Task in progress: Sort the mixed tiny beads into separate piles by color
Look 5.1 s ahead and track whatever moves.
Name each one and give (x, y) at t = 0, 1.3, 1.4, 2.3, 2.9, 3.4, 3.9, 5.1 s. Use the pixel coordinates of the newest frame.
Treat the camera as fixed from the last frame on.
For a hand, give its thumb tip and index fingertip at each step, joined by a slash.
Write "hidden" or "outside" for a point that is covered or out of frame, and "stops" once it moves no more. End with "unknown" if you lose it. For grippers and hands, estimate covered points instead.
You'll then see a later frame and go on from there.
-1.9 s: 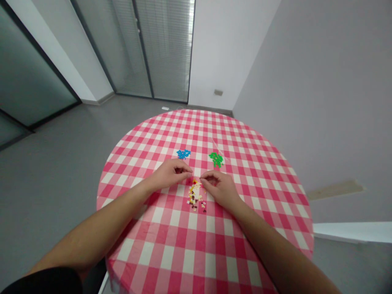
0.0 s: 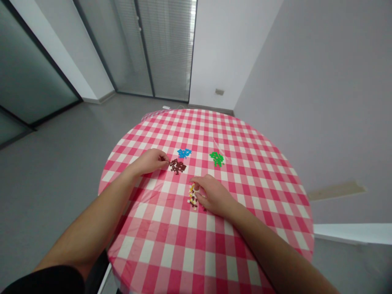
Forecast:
tiny brown bead: hidden (201, 178) (201, 177) (198, 180) (199, 180) (193, 177) (182, 165) hidden
left hand: (167, 164)/(168, 167) (185, 169)/(187, 171) (191, 175)/(194, 176) (195, 180)/(199, 182) (197, 181)/(198, 184) (189, 179)/(192, 179) (181, 166)/(181, 165) (169, 165)/(169, 166)
right hand: (198, 193)/(188, 182) (201, 180)/(208, 171) (201, 179)/(210, 170) (199, 181)/(209, 170) (199, 181)/(208, 172) (200, 178)/(208, 172) (200, 179)/(208, 173) (196, 198)/(195, 203)

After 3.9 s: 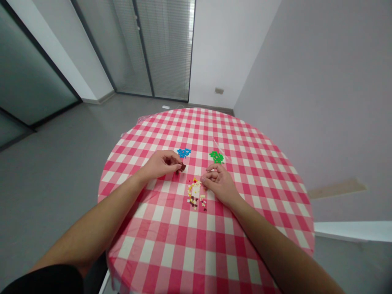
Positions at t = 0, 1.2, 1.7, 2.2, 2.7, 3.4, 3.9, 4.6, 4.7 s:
tiny brown bead: hidden hidden (195, 195) (197, 190) (199, 182) (203, 176) (190, 168) hidden hidden
left hand: (181, 166)/(180, 165) (169, 165)/(169, 166) (169, 164)/(170, 166) (167, 165)/(169, 166) (166, 164)/(168, 165) (197, 176)/(198, 177) (189, 169)/(190, 172) (185, 177)/(185, 181) (185, 174)/(186, 178)
right hand: (200, 178)/(208, 172) (196, 198)/(195, 203) (197, 197)/(195, 201) (203, 193)/(197, 194) (205, 188)/(200, 186) (202, 176)/(206, 176) (206, 173)/(208, 174) stops

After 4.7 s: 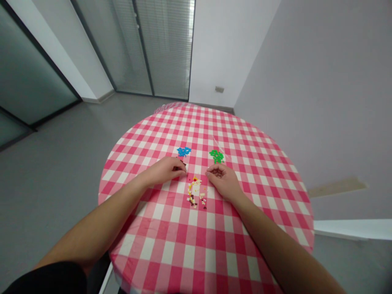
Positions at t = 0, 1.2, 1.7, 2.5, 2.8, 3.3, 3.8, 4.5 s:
tiny brown bead: (205, 207) (205, 207) (205, 207) (205, 207) (205, 207) (204, 207) (200, 189) (200, 177)
left hand: (185, 173)/(186, 176) (183, 167)/(182, 165) (180, 179)/(183, 178) (182, 173)/(180, 175) (182, 171)/(179, 172) (175, 158)/(173, 161) (182, 162)/(180, 164) (196, 178)/(202, 180)
right hand: (207, 172)/(208, 173) (206, 173)/(207, 173) (207, 173)/(207, 173) (206, 175)/(205, 174) (205, 186)/(201, 186) (209, 208)/(204, 214) (203, 190)/(199, 191) (200, 181)/(209, 174)

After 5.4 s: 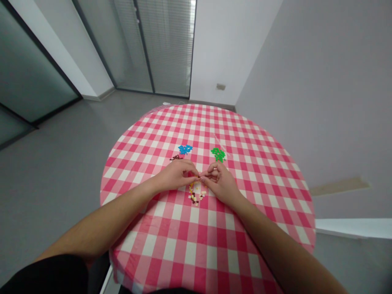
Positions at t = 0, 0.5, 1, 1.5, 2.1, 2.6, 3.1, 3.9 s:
tiny brown bead: (200, 177) (174, 162) hidden hidden hidden hidden hidden hidden
tiny brown bead: hidden hidden hidden (193, 195) (197, 184) (201, 177) (201, 177) (200, 174)
left hand: (197, 177)/(199, 179) (173, 163)/(173, 164) (171, 169)/(172, 169) (171, 169)/(170, 170) (185, 166)/(187, 168) (196, 178)/(200, 180) stops
right hand: (201, 178)/(208, 173) (198, 193)/(195, 197) (196, 195)/(191, 201) (196, 196)/(193, 202) (201, 186)/(202, 185) (201, 178)/(214, 174) stops

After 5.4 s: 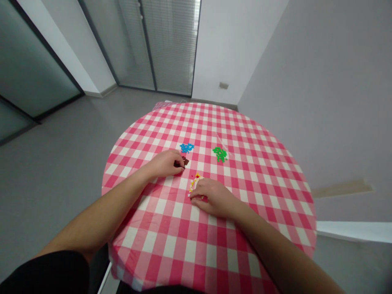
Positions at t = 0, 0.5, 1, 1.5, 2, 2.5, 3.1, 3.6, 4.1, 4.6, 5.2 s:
tiny brown bead: hidden (190, 200) (192, 186) (202, 171) (193, 169) hidden hidden hidden hidden hidden hidden
tiny brown bead: hidden hidden hidden hidden hidden hidden (192, 201) (194, 187) (198, 177) (198, 176) (199, 174)
left hand: (183, 168)/(184, 170) (180, 153)/(181, 156) (187, 160)/(188, 162) (201, 174)/(201, 175) (191, 169)/(192, 171) (175, 170)/(176, 172) (172, 168)/(173, 170) (172, 169)/(173, 170) (170, 171)/(171, 172) (171, 168)/(172, 169) (196, 174)/(198, 176)
right hand: (193, 199)/(191, 203) (190, 202)/(191, 204) (194, 186)/(193, 190) (204, 171)/(202, 175) (200, 184)/(197, 186) (194, 202)/(191, 204) (193, 201)/(193, 205) (197, 187)/(194, 191) (201, 180)/(200, 178) (201, 178)/(203, 177) (201, 175)/(209, 178)

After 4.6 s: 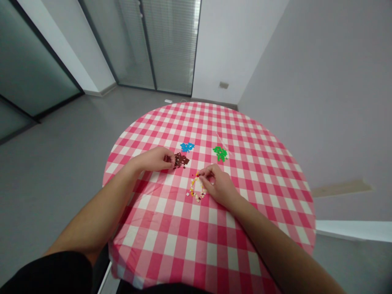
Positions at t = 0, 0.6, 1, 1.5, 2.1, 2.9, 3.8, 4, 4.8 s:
tiny brown bead: (198, 176) (199, 173) (199, 173) (176, 149) hidden hidden hidden hidden hidden
tiny brown bead: hidden hidden hidden hidden hidden (193, 192) (198, 191) (199, 190) (197, 177)
left hand: (172, 167)/(173, 169) (196, 174)/(199, 175) (196, 174)/(199, 175) (174, 149)/(175, 149) unknown
right hand: (202, 177)/(203, 176) (202, 175)/(210, 177) (201, 175)/(208, 176) (206, 172)/(206, 172) (205, 191)/(201, 195) (196, 194)/(192, 195) (202, 191)/(200, 193) (203, 189)/(201, 192) (198, 179)/(200, 181)

